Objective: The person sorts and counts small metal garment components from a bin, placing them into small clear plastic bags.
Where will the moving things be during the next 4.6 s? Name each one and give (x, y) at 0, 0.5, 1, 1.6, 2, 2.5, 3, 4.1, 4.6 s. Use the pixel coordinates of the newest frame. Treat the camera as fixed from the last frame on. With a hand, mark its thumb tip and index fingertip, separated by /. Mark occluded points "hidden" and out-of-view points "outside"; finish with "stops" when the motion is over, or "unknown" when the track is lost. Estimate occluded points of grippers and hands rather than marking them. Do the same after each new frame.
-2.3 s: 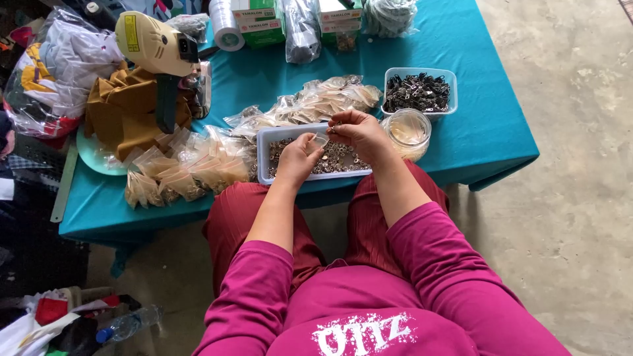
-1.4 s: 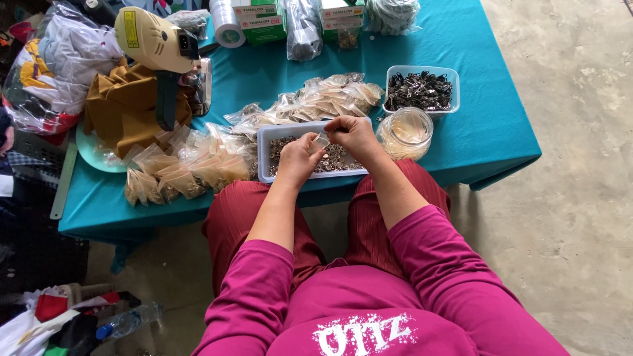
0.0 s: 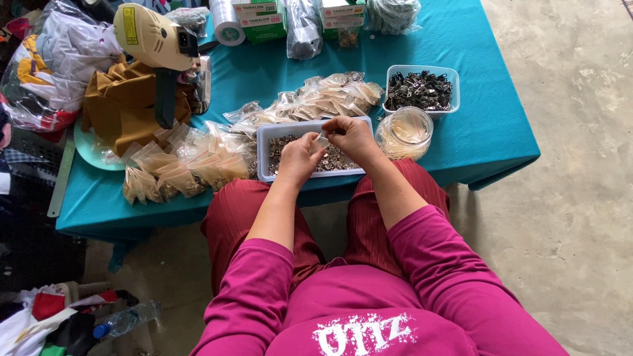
small clear zip bag: (320, 142) (321, 142) (319, 142) (318, 139) (306, 131) (320, 136) (320, 136) (352, 76) (363, 77)
left hand: (323, 151)/(319, 137) (323, 150)/(319, 137) (323, 150)/(319, 137) (322, 145)/(317, 133) (294, 123)/(296, 112) (308, 130)/(312, 113) (334, 152)/(331, 142) (326, 157)/(320, 142) (326, 157)/(319, 143)
right hand: (329, 137)/(321, 127) (330, 133)/(321, 126) (321, 127)/(311, 117) (367, 107)/(322, 98) (323, 137)/(317, 140) (312, 140)/(321, 135) (317, 129)/(323, 132) (358, 75)/(357, 75) (389, 81)/(387, 80)

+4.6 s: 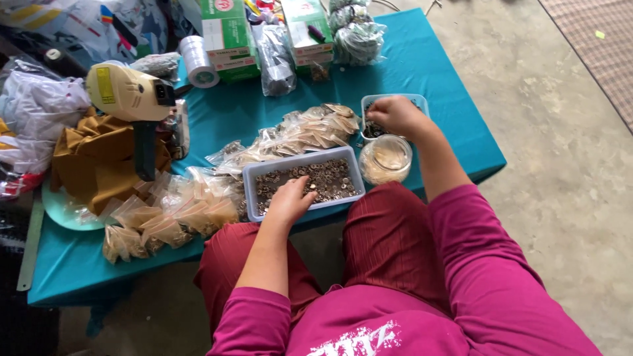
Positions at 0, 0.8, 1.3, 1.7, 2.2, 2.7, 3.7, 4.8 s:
small clear zip bag: hidden hidden hidden (388, 153) (350, 229) (323, 211) (306, 194) (319, 213)
left hand: (317, 193)/(307, 178) (311, 207)/(305, 190) (318, 212)/(317, 194) (332, 237)/(332, 217) (332, 217)/(343, 219) (319, 215)/(322, 214) (304, 191)/(301, 193) (321, 196)/(327, 211)
right hand: (370, 117)/(368, 116) (388, 156)/(394, 149) (379, 155)/(385, 146) (392, 148)/(389, 143) (359, 224)/(353, 221) (342, 213)/(327, 188) (317, 190)/(311, 185) (329, 207)/(321, 203)

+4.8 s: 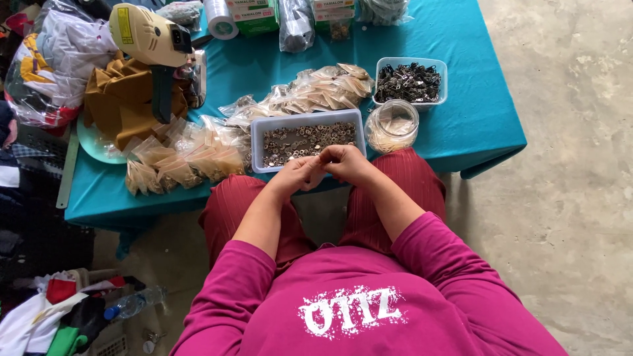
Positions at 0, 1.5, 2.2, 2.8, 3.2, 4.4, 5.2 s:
small clear zip bag: (315, 172) hidden hidden (314, 185) (320, 167) (306, 140) (275, 125)
left hand: (318, 156)/(323, 171) (334, 201)/(341, 192) (332, 184)/(330, 181) (329, 164)/(338, 162) (323, 154)/(333, 145) (287, 129)/(299, 113) (250, 116)/(261, 99)
right hand: (326, 167)/(318, 163) (326, 213)/(330, 204) (322, 187)/(316, 186) (327, 156)/(318, 171) (330, 139)/(330, 133) (306, 171)/(305, 174) (296, 158)/(297, 154)

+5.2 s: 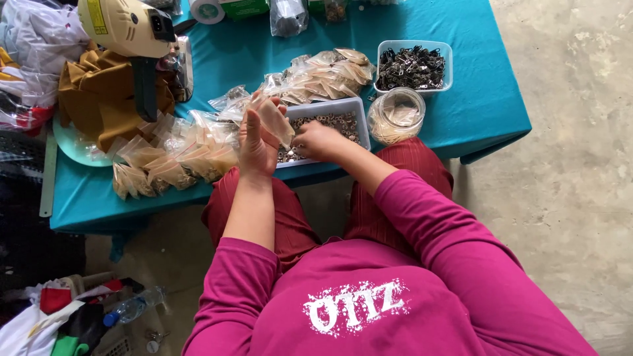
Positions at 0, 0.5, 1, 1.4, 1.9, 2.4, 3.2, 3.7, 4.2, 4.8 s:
small clear zip bag: (274, 120) (285, 125) (298, 127) (295, 130) (304, 130) (305, 131) stops
handful of small metal fasteners: hidden hidden hidden (326, 138) (326, 121) (323, 126) (321, 123) stops
left hand: (247, 111)/(257, 91) (281, 118)/(273, 96) (311, 135)/(297, 112) (305, 135)/(295, 115) (311, 136)/(304, 116) (314, 141)/(308, 119) (318, 139)/(309, 116) stops
right hand: (295, 151)/(296, 147) (315, 152)/(329, 130) (329, 157)/(326, 145) (324, 137)/(320, 126) (327, 126)/(323, 110) (319, 121)/(318, 110) (320, 120)/(317, 109) (323, 124)/(317, 109) stops

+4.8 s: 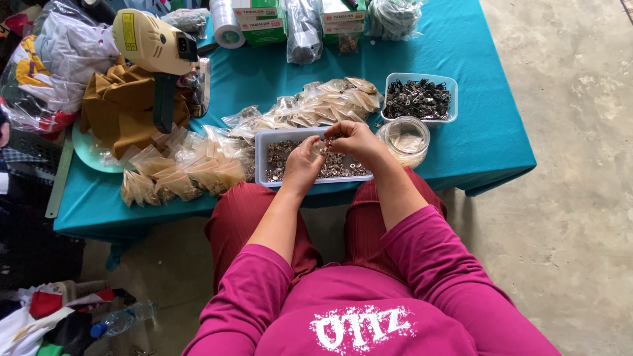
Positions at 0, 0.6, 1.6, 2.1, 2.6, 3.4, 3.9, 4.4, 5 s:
handful of small metal fasteners: (329, 141) (332, 130) (339, 130) (336, 132) (336, 134) (338, 131) (335, 132) hidden hidden
left hand: (324, 154)/(320, 138) (325, 147)/(321, 131) (331, 142)/(318, 121) (330, 146)/(318, 122) (330, 137)/(322, 124) (332, 144)/(322, 126) stops
right hand: (330, 145)/(325, 132) (336, 134)/(331, 120) (338, 137)/(328, 127) (335, 134)/(327, 127) (332, 142)/(326, 133) (333, 135)/(327, 129) (337, 134)/(327, 128) (338, 130)/(320, 124) (340, 134)/(316, 113)

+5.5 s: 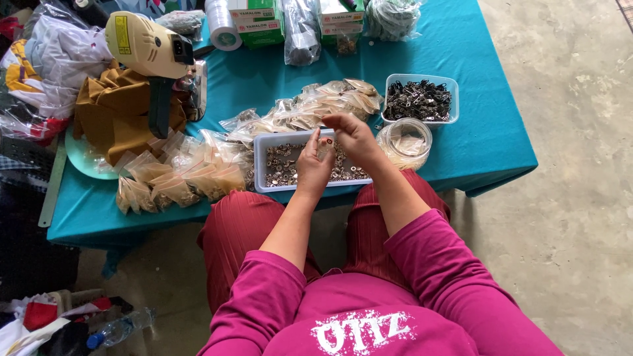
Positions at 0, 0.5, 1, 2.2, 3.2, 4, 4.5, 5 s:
small clear zip bag: (324, 146) (306, 139) (309, 141) (319, 147) (326, 151) stops
left hand: (332, 147)/(321, 128) (315, 139)/(295, 121) (321, 142)/(298, 122) (326, 153)/(312, 131) (332, 156)/(323, 136) stops
right hand: (343, 133)/(323, 117) (321, 180)/(322, 153) (330, 174)/(328, 177) (340, 139)/(334, 124) (333, 146)/(327, 136) (334, 147)/(326, 137) (332, 147)/(326, 136) (335, 141)/(326, 134)

